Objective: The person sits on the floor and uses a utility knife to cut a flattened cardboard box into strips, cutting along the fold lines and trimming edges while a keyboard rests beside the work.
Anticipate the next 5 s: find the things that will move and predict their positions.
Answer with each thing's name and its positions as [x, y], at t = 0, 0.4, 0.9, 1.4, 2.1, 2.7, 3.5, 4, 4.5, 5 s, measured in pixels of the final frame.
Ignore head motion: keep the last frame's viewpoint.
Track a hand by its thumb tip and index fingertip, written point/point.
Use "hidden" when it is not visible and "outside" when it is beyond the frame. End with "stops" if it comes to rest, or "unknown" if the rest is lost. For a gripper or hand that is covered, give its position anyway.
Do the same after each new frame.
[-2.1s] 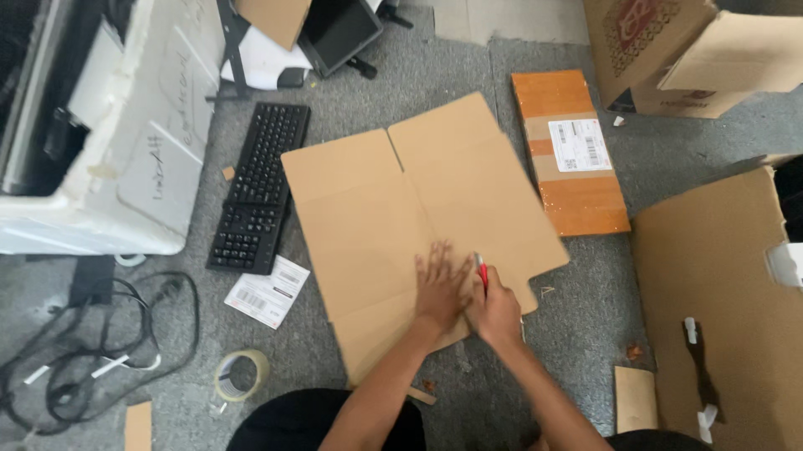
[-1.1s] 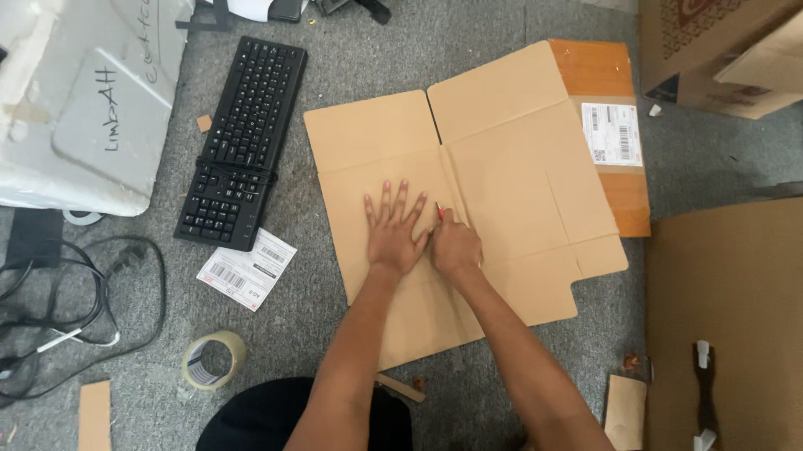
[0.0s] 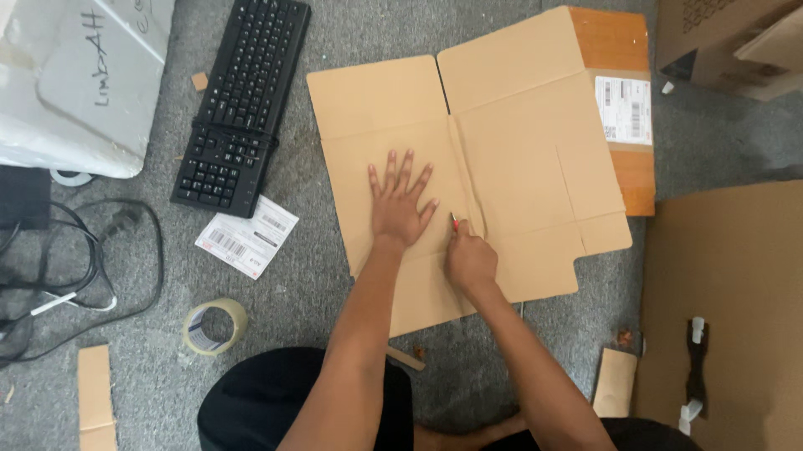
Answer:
flattened cardboard box: [467, 169] [467, 169] [467, 169] [467, 169] [478, 178] [662, 169] [491, 203] [528, 186] stops
red utility knife: [455, 225] [466, 264] [475, 306] [483, 331] [576, 303] [520, 281] [457, 256] [428, 242] [424, 219] [421, 209]
left hand: [437, 201]/[430, 163] [438, 201]/[430, 163] [438, 201]/[431, 163] [438, 199]/[431, 162] [451, 227]/[426, 186] [409, 86]/outside [378, 227]/[364, 226] [412, 252]/[369, 221] [414, 232]/[398, 192] [412, 231]/[406, 190]
right hand: [453, 234]/[460, 231] [464, 271]/[471, 268] [474, 314]/[482, 310] [480, 340]/[489, 334] [544, 290]/[566, 287] outside [458, 264]/[462, 264] [421, 249]/[434, 245] [421, 226]/[430, 222] [416, 226]/[428, 215]

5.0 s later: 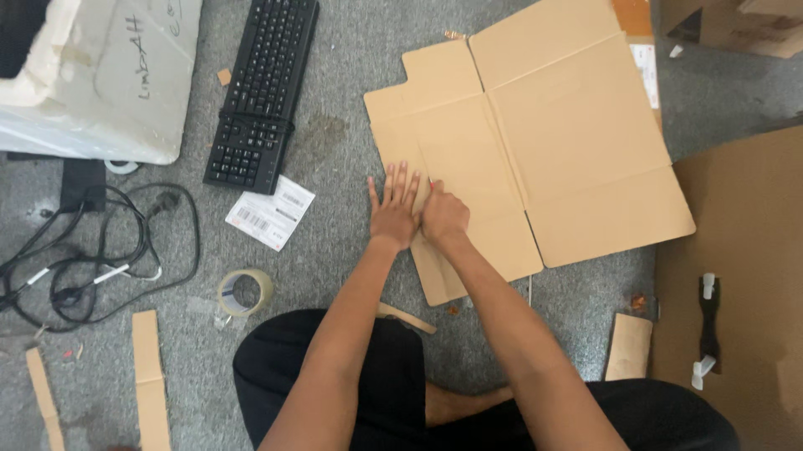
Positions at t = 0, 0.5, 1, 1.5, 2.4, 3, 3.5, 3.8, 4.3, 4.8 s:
red utility knife: [432, 187] [430, 189] [442, 221] [465, 284] [447, 213] [431, 170] [443, 217] [465, 274] [482, 321] [434, 158]
right hand: [427, 203]/[439, 192] [425, 208]/[438, 194] [446, 230]/[449, 227] [463, 296]/[470, 289] [444, 219]/[455, 220] [427, 180]/[438, 175] [446, 225]/[451, 222] [468, 287]/[474, 282] [480, 319]/[485, 314] [428, 163]/[437, 157]

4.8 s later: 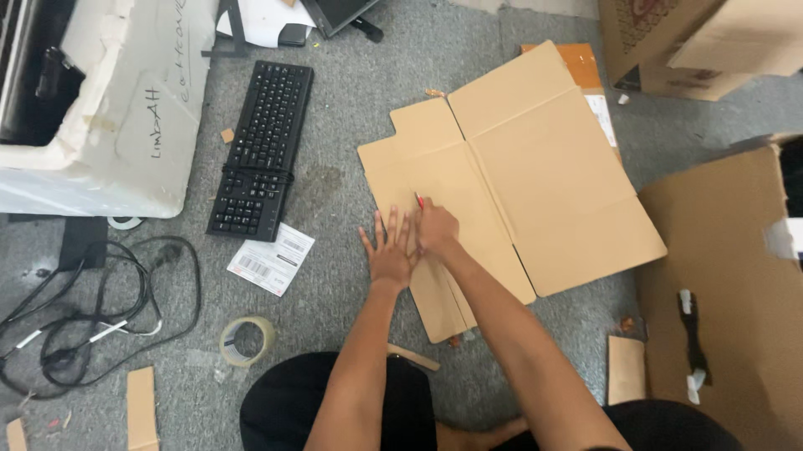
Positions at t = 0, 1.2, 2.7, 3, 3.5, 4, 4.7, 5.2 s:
flattened cardboard box: [504, 188] [504, 188] [508, 188] [509, 187] [488, 201] [490, 219] [502, 212] [502, 212]
red utility knife: [420, 203] [456, 295] [485, 294] [484, 294] [487, 261] [389, 211] [367, 195] [393, 229]
wide cardboard strip: hidden hidden [383, 240] [370, 240] [401, 252] [415, 290] [419, 297] [419, 297]
left hand: [425, 248]/[408, 211] [423, 247]/[407, 210] [385, 211]/[365, 215] [375, 205]/[360, 209] [380, 226]/[384, 244] [358, 225]/[343, 217] [374, 230]/[362, 199] [376, 225]/[363, 199]
right hand: [415, 208]/[423, 202] [454, 311]/[461, 301] [464, 297]/[486, 283] [465, 297]/[486, 276] [482, 267]/[495, 261] [388, 217]/[396, 213] [366, 202]/[374, 196] [396, 233]/[403, 235]

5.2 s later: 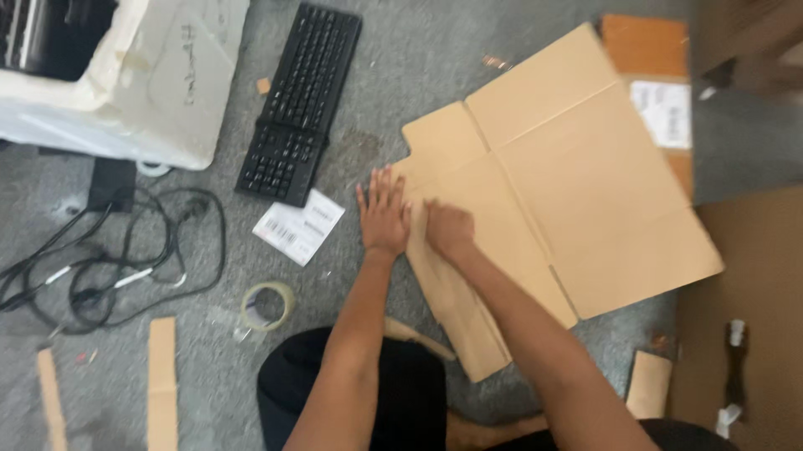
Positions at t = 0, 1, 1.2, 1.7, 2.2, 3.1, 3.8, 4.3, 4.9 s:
flattened cardboard box: [542, 200] [542, 200] [542, 200] [542, 200] [542, 200] [535, 201] [511, 188] [477, 184] [475, 190]
red utility knife: [427, 205] [481, 232] [481, 235] [478, 238] [478, 242] [585, 297] [551, 264] [517, 229] [485, 205]
wide cardboard strip: [448, 278] [444, 280] [437, 285] [445, 288] [385, 271] [326, 214] stops
left hand: [412, 200]/[401, 170] [403, 159]/[391, 171] [404, 165]/[390, 177] [404, 158]/[388, 180] [351, 146]/[335, 171] [498, 258]/[493, 231] [516, 230]/[498, 184] [482, 230]/[464, 181] [473, 229]/[467, 185]
right hand: [430, 210]/[436, 212] [458, 245]/[484, 224] [456, 248]/[484, 222] [455, 252]/[478, 229] [457, 253]/[477, 239] [571, 283]/[587, 285] [556, 253]/[537, 263] [512, 229]/[508, 234] [477, 215]/[490, 212]

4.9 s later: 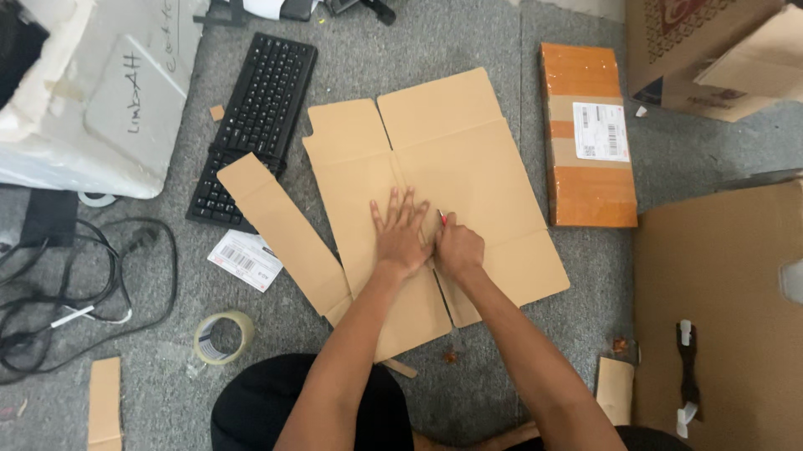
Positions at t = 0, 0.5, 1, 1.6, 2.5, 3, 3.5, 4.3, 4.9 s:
flattened cardboard box: [434, 210] [434, 210] [434, 210] [434, 210] [434, 210] [434, 210] [438, 240] [446, 251] [446, 247]
red utility knife: [444, 220] [440, 216] [437, 216] [443, 245] [467, 314] [476, 343] [542, 389] stops
left hand: [434, 245]/[426, 202] [431, 237]/[427, 195] [427, 238]/[427, 196] [435, 244]/[427, 197] [437, 243]/[428, 196] [436, 243]/[428, 196] [434, 281]/[431, 225] [425, 222]/[417, 188] [428, 226]/[419, 181]
right hand: [438, 231]/[451, 227] [436, 226]/[445, 223] [436, 222]/[442, 223] [447, 251]/[452, 250] [467, 321]/[474, 317] [475, 346]/[483, 342] [537, 320]/[545, 322] [515, 236]/[522, 223] [516, 234]/[520, 208]

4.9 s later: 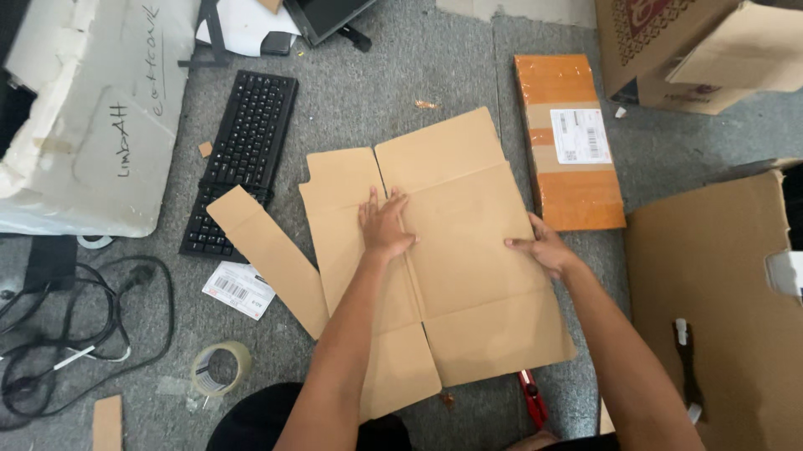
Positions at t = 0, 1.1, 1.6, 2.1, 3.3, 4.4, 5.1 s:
left hand: [418, 241]/[406, 198] [407, 189]/[400, 172] [404, 183]/[394, 138] [401, 188]/[393, 151] [400, 174]/[393, 152] [422, 262]/[417, 235] [423, 271]/[422, 234]
right hand: [504, 242]/[507, 216] [503, 244]/[511, 215] [505, 229]/[505, 210] [498, 206]/[519, 194] [485, 159]/[500, 145] [510, 261]/[517, 236] [511, 262]/[521, 234]

